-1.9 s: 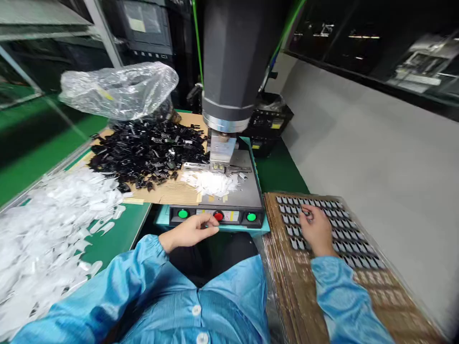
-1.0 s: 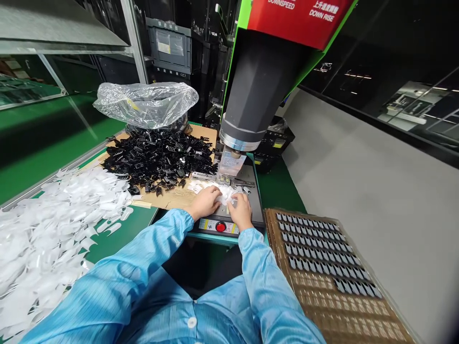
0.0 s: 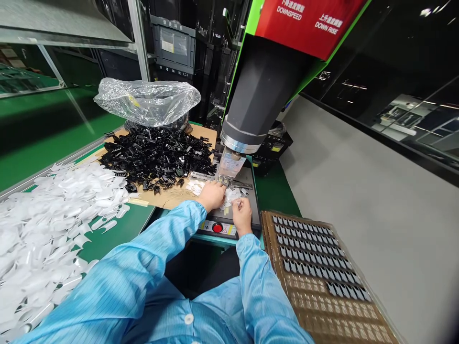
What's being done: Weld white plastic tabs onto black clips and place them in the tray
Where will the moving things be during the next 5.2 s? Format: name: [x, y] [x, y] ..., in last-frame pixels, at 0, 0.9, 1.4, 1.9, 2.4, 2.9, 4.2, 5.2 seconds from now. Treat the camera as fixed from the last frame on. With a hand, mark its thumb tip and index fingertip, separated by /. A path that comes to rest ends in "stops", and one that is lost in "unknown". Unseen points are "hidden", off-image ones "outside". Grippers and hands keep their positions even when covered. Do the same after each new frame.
black plastic clip: hidden hidden hidden hidden hidden hidden [178, 191] [221, 179]
white plastic tab: [223, 186] [185, 196] [186, 194] [219, 177] [220, 178] hidden hidden hidden
white plastic tab: [237, 203] [235, 197] [230, 184] [225, 179] [226, 180] hidden hidden hidden
left hand: [224, 196]/[223, 194] [184, 194]/[182, 191] [189, 198]/[188, 199] [219, 181]/[220, 184] [223, 186]/[223, 185] [161, 190]/[157, 185] [182, 198]/[184, 198] [221, 180]/[223, 179]
right hand: [235, 202]/[237, 203] [236, 201]/[232, 196] [230, 184]/[227, 182] [225, 188]/[223, 178] [226, 189]/[225, 179] [201, 187]/[199, 180] [228, 185]/[226, 181] [230, 189]/[226, 178]

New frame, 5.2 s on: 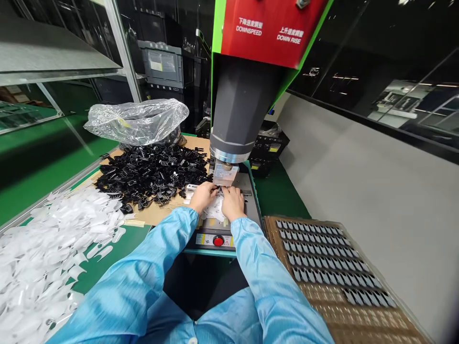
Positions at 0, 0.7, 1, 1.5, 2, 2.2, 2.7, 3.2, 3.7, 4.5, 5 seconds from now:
black plastic clip: [217, 189] [217, 188] [217, 188] hidden hidden hidden [217, 188] [210, 197] [206, 244] stops
black plastic clip: [222, 189] [223, 189] [223, 189] hidden hidden hidden [227, 190] [229, 198] [214, 245] [212, 245] [216, 246]
left hand: [216, 190]/[218, 189] [196, 216]/[195, 200] [178, 236]/[186, 215] [179, 238]/[186, 216] [182, 237]/[186, 214] [193, 217]/[192, 209] [218, 193]/[218, 181] [213, 202]/[212, 196] [209, 252]/[207, 241] [206, 249]/[205, 244] [203, 245]/[210, 241]
right hand: [227, 199]/[222, 187] [246, 221]/[247, 210] [256, 243]/[253, 227] [255, 243]/[252, 226] [253, 241]/[253, 226] [247, 223]/[247, 215] [224, 193]/[229, 187] [228, 202]/[228, 196] [212, 251]/[214, 239] [214, 249]/[217, 240] [220, 246]/[219, 235]

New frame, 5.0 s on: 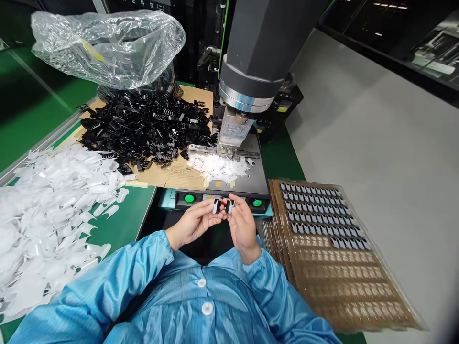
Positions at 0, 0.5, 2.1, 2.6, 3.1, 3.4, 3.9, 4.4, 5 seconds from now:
black plastic clip: [217, 205] [220, 208] [35, 136] hidden hidden hidden hidden hidden hidden
black plastic clip: [230, 206] [233, 212] hidden hidden [292, 197] [347, 249] [336, 248] [338, 249] [324, 244]
left hand: [216, 205]/[222, 202] [220, 212]/[220, 203] [43, 149]/[50, 130] unknown
right hand: [233, 206]/[231, 196] [228, 211]/[227, 208] unknown

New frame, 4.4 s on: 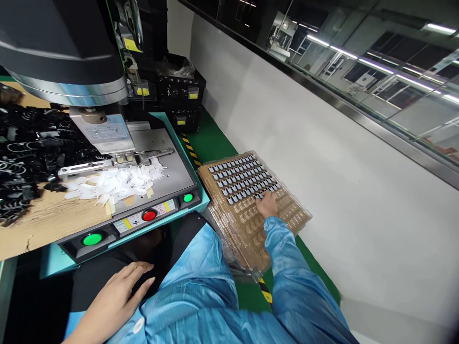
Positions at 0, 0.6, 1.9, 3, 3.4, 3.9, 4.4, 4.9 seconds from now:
white plastic tab: hidden hidden hidden [95, 166] [116, 152] [118, 151] [115, 155] [115, 155]
white plastic tab: hidden hidden hidden [168, 168] [153, 157] [127, 150] [125, 153] [125, 153]
left hand: [151, 280]/[155, 270] [152, 279]/[156, 270] [137, 187]/[143, 187] [97, 167]/[103, 165] [117, 158]/[126, 159] [123, 160]/[129, 156] [77, 186]/[78, 174] [12, 220]/[1, 211]
right hand: [258, 199]/[262, 195] [254, 200]/[255, 194] [162, 172]/[159, 171] [168, 170]/[174, 164] [157, 159]/[153, 159] [134, 158]/[129, 151] [172, 176]/[174, 172] [162, 169]/[164, 169]

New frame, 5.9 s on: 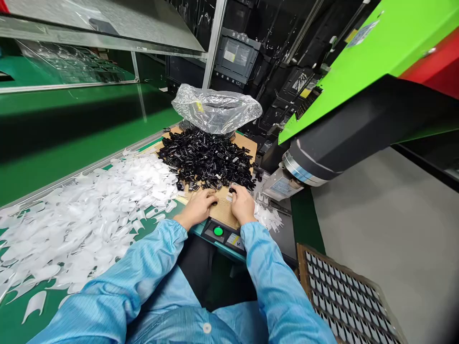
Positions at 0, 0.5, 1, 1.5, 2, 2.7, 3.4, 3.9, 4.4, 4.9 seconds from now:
black plastic clip: [214, 199] [218, 208] [219, 211] [232, 206] [262, 200] [265, 200] [265, 200] [263, 199] [260, 199] [259, 199]
black plastic clip: [232, 190] [260, 218] [292, 249] [285, 244] [279, 218] [272, 203] [272, 203] [273, 205] [274, 207] [275, 209]
left hand: [209, 203]/[218, 200] [221, 212]/[221, 208] [220, 216]/[220, 209] [232, 210]/[231, 205] [263, 204]/[261, 200] [256, 207]/[257, 196] [218, 230]/[225, 213] [218, 230]/[225, 213] [229, 219]/[231, 206] [260, 204]/[261, 191]
right hand: [235, 194]/[230, 187] [290, 253]/[283, 249] [292, 257]/[292, 242] [284, 249]/[281, 247] [278, 222]/[275, 215] [277, 222]/[278, 212] [288, 270]/[289, 253] [289, 271]/[289, 254] [288, 241]/[289, 230] [267, 207]/[276, 198]

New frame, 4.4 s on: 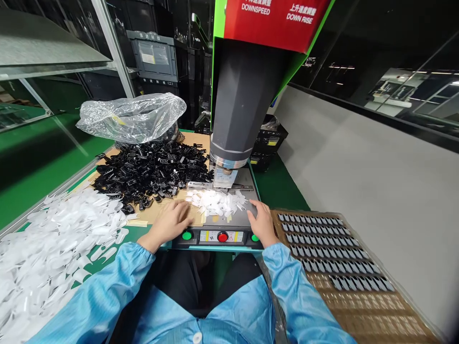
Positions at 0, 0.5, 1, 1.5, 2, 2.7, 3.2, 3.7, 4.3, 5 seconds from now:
black plastic clip: [216, 185] [215, 186] [218, 184] [217, 231] [216, 238] [214, 240] [216, 243] [229, 269] [227, 275] hidden
black plastic clip: [230, 187] [232, 188] [231, 185] [224, 231] [224, 238] [227, 242] [229, 244] [244, 269] [329, 287] [321, 285]
left hand: [190, 217]/[190, 204] [218, 189]/[217, 178] [220, 186]/[220, 183] [218, 241]/[216, 229] [218, 247]/[216, 235] [213, 239]/[217, 233] [215, 241]/[219, 235] [226, 271]/[225, 266] [228, 275]/[225, 274] [228, 283]/[226, 281]
right hand: [251, 212]/[249, 202] [227, 190]/[232, 178] [229, 186]/[229, 181] [220, 237]/[223, 226] [220, 244]/[223, 233] [228, 242]/[227, 230] [228, 249]/[227, 234] [239, 270]/[238, 260] [327, 290]/[332, 285] [319, 287]/[322, 279]

